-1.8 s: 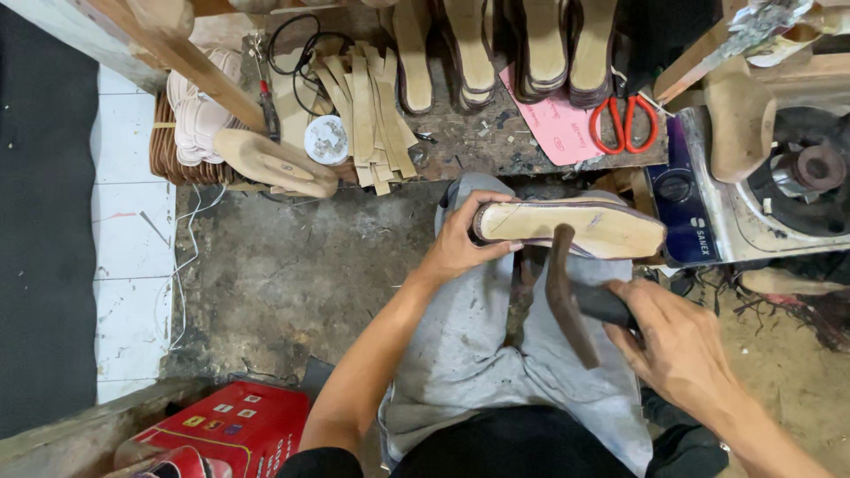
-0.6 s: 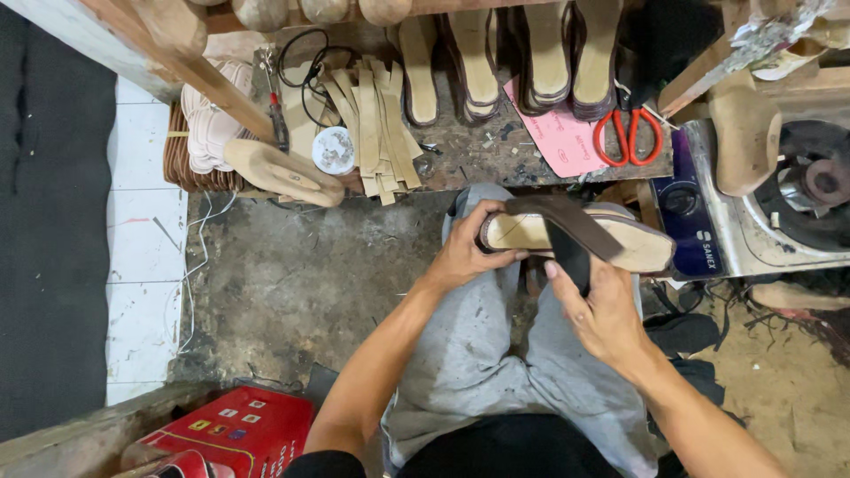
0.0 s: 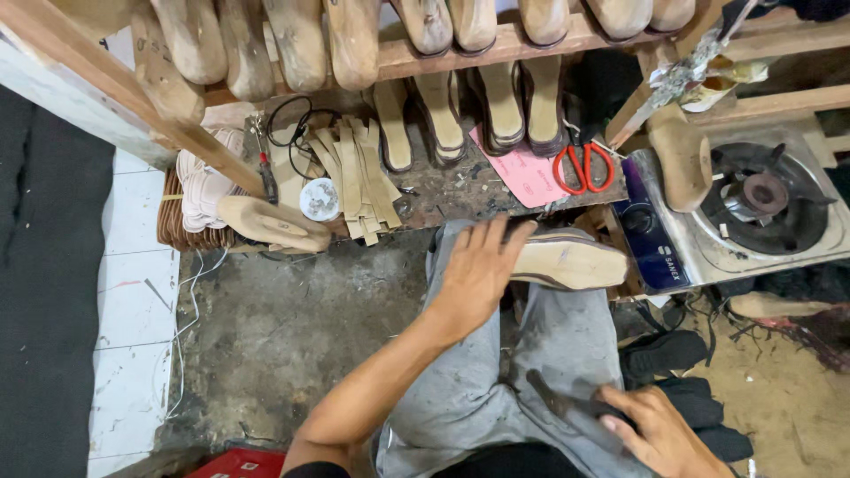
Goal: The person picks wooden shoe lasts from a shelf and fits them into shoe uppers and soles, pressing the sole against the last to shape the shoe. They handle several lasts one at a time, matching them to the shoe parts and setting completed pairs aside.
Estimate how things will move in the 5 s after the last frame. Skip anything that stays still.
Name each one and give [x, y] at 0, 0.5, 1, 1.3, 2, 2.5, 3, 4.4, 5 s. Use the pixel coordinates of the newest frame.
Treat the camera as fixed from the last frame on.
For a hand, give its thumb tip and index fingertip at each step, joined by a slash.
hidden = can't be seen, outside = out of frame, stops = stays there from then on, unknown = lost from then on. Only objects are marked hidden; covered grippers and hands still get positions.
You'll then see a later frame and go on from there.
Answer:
hammer with black handle: [579, 406] [546, 421] [546, 421] [546, 421] [546, 421] [546, 421] hidden hidden hidden
wooden shoe last: [560, 244] [568, 277] [548, 228] [561, 231] [571, 258] [571, 261] [558, 259] [351, 4] [349, 2]
brown-edged insole: [560, 263] [534, 234] [536, 126] [538, 128] [545, 178] [546, 180] [532, 177] [366, 90] [356, 67]
wooden shoe last: [353, 40] [353, 40] [353, 40] [353, 40] [351, 8] [367, 211] [274, 152] [259, 134] [259, 134]
left hand: [507, 270]/[529, 225] [583, 300]/[580, 227] [580, 318]/[509, 227] [455, 200]/[406, 147] [370, 43]/[326, 10] [373, 244]/[354, 226] [291, 166]/[255, 158] outside outside
right hand: [600, 417]/[597, 398] [588, 384]/[592, 317] [550, 348]/[561, 281] [565, 337]/[574, 280] [582, 340]/[578, 294] [583, 343]/[579, 294] [574, 338]/[568, 293] [550, 298]/[561, 263] [572, 303]/[573, 284]

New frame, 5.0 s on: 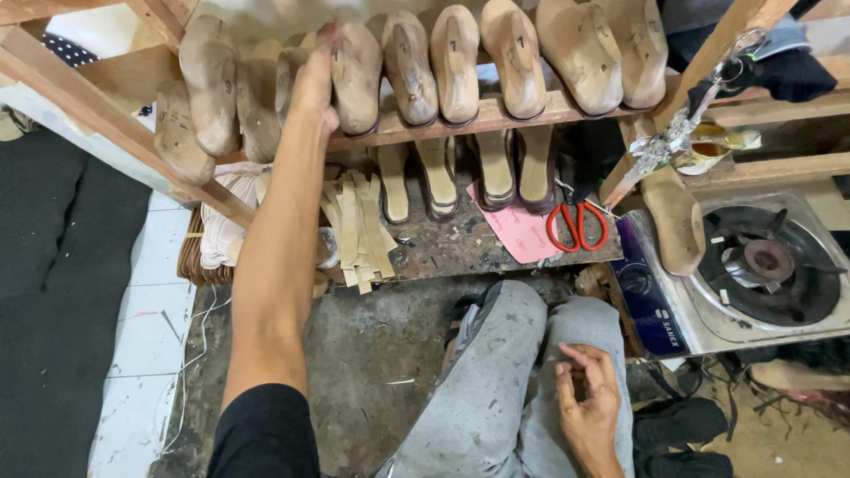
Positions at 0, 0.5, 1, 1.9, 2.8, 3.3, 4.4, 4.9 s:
wooden shoe last: [355, 77] [364, 76] [350, 93] stops
wooden shoe last: [291, 80] [291, 80] [302, 80] [293, 70] [292, 73] [300, 104] stops
left hand: [339, 27]/[350, 42] [344, 27]/[350, 56] [304, 100]/[272, 57] [322, 93]/[288, 63] [325, 102]/[290, 65] [303, 295]/[289, 282] [489, 386]/[483, 339] [484, 387]/[477, 341]
right hand: [561, 367]/[561, 347] [550, 359]/[549, 342] [550, 360]/[548, 343] [540, 358]/[538, 342] [542, 358]/[538, 343] [536, 357]/[531, 343] outside unknown

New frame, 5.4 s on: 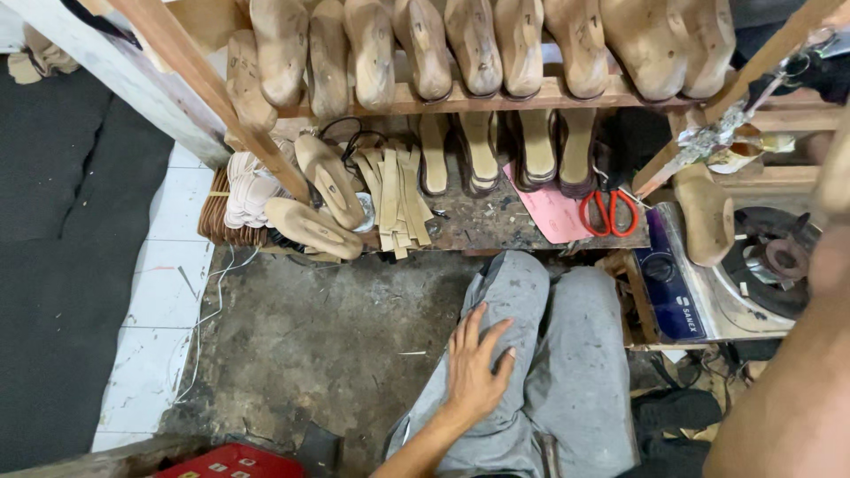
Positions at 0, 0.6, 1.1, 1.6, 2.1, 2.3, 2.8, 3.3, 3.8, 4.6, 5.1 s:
wooden shoe last: hidden [572, 301] [567, 299] [581, 319] [540, 311] [537, 314] [530, 326] [517, 271] [522, 256] [569, 304] [569, 304]
brown-edged insole: [479, 149] [478, 148] [446, 150] [484, 273] [497, 291] [501, 295] [498, 289] hidden hidden [576, 292] [577, 286]
left hand: [506, 352]/[503, 318] [478, 152]/[463, 139] [483, 139]/[463, 137] [453, 287]/[481, 259] [484, 301]/[485, 263] [477, 285]/[498, 257] [539, 335]/[550, 277] [488, 224]/[541, 227] [498, 210]/[547, 212] [589, 335]/[630, 304] [530, 273]/[525, 242]
right hand: [823, 227]/[837, 145] [605, 351]/[620, 311] [595, 348]/[609, 302] [582, 353]/[590, 329] [539, 367]/[550, 335] [534, 369]/[548, 333] [521, 385]/[557, 345] [567, 362]/[560, 306] [541, 359]/[558, 305] [630, 355]/[640, 324] [594, 341]/[557, 293]

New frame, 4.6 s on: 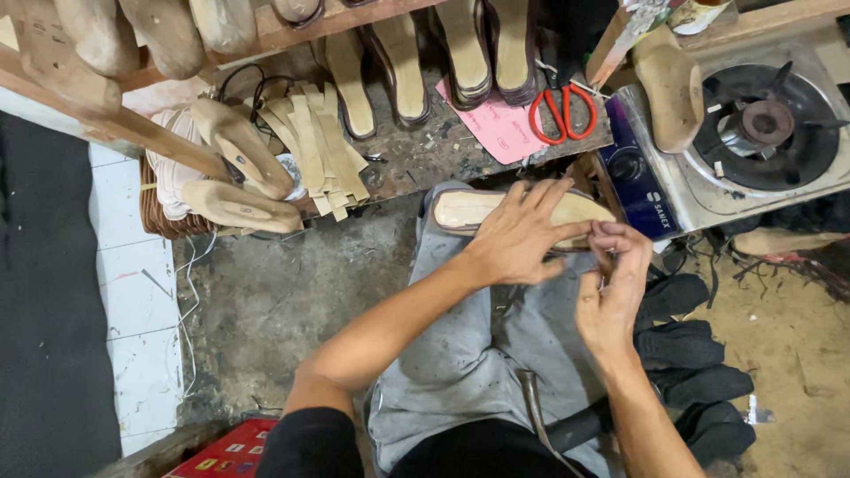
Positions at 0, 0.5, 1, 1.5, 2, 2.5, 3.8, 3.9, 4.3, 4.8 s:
hammer with black handle: [563, 433] [563, 433] [563, 433] [563, 433] [563, 433] [563, 433] [556, 423] [560, 415] [500, 213] [471, 210]
wooden shoe last: [525, 226] [522, 227] [505, 235] [511, 237] [513, 237] [523, 233] [508, 237] [511, 239] [512, 235] [520, 227]
brown-edged insole: [525, 212] [521, 209] [503, 220] [508, 220] [509, 217] [522, 212] [505, 216] [508, 218] [509, 214] [517, 214]
left hand: [552, 253]/[591, 211] [472, 202]/[458, 168] [463, 246]/[446, 200] [458, 252]/[442, 206] [462, 244]/[445, 198] [471, 242]/[451, 193] [459, 241]/[441, 194] [459, 241]/[442, 195] [474, 241]/[458, 194] [467, 241]/[450, 195]
right hand: [595, 267]/[600, 232] [557, 259]/[509, 216] [549, 226]/[505, 206] [470, 156]/[465, 150] [463, 155]/[445, 138] [451, 199]/[455, 192] [600, 403]/[563, 354] [606, 410]/[564, 363] [509, 246]/[517, 239] [490, 241]/[499, 241]

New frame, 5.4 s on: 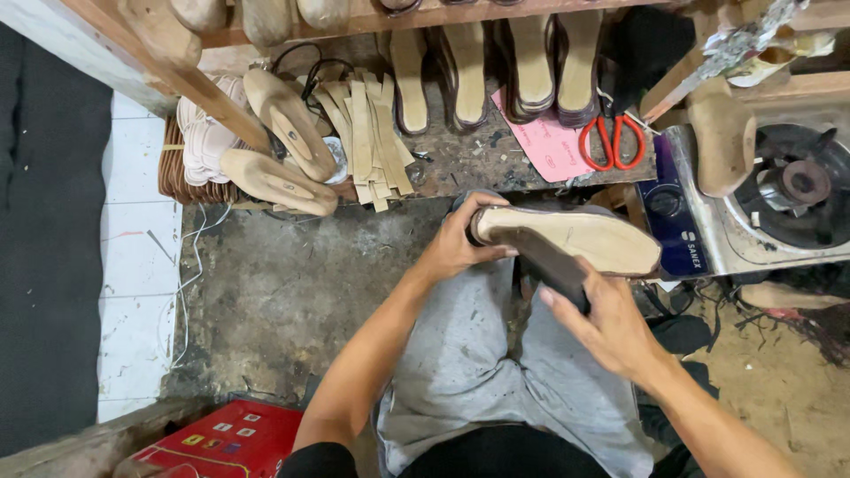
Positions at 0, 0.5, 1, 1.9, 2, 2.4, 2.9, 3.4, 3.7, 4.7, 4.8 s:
hammer with black handle: [550, 263] [592, 453] [628, 428] stops
wooden shoe last: [567, 252] [564, 255] [589, 239] hidden hidden hidden hidden hidden hidden hidden hidden
brown-edged insole: [567, 239] [567, 241] [535, 167] hidden hidden hidden hidden hidden hidden hidden hidden
wooden shoe last: hidden hidden hidden hidden hidden hidden hidden [603, 238] [536, 262] stops
left hand: [510, 251]/[504, 202] [573, 252]/[637, 226] [572, 220]/[613, 191] [514, 279]/[507, 241] [515, 277]/[510, 241] [511, 275]/[506, 240] [505, 275]/[502, 243] [366, 185]/[367, 168] [390, 137]/[390, 123] [482, 67]/[443, 52] [470, 73]/[442, 48]
right hand: [550, 298]/[557, 272] [604, 403]/[613, 389] [570, 338]/[626, 291] unknown

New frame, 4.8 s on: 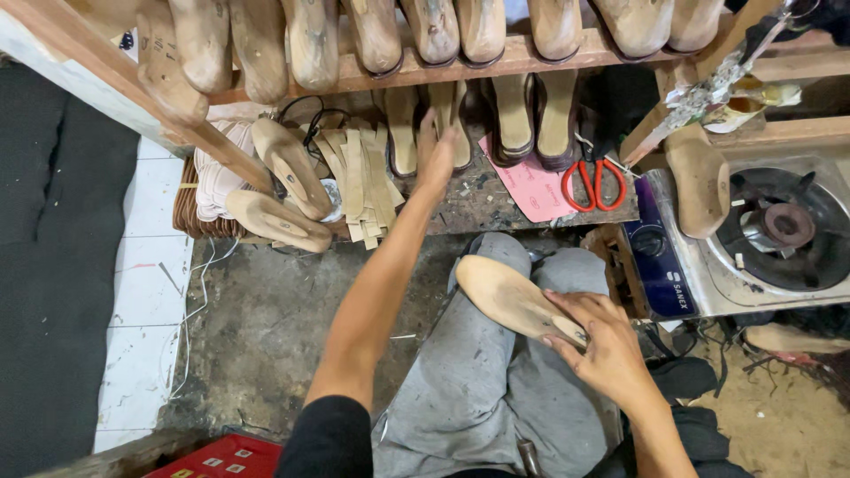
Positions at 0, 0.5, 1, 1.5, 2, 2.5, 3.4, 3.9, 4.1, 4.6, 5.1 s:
wooden shoe last: [521, 300] [524, 301] [508, 291] [508, 298] [488, 245] [484, 242] [509, 286] [541, 275] [568, 297] [546, 290] [539, 290]
brown-edged insole: [448, 122] [415, 292] [458, 256] [462, 256] hidden hidden [479, 208] [499, 235] [571, 280] [547, 281] [537, 276]
left hand: [457, 123]/[432, 101] [351, 274]/[398, 217] [452, 275]/[489, 225] [497, 295]/[520, 239] [449, 201]/[496, 192] [450, 201]/[495, 190] [451, 249]/[531, 235] [536, 281]/[540, 222] [574, 318]/[607, 265] [580, 297]/[596, 268] [501, 300]/[489, 242]
right hand: [545, 343]/[549, 293] [536, 350]/[554, 303] [515, 358]/[549, 308] [509, 366]/[544, 317] [512, 338]/[535, 282] [519, 342]/[525, 289] [540, 395]/[520, 326] [572, 370]/[523, 319] [623, 350]/[658, 312] [595, 332]/[592, 290] [586, 327]/[518, 282]

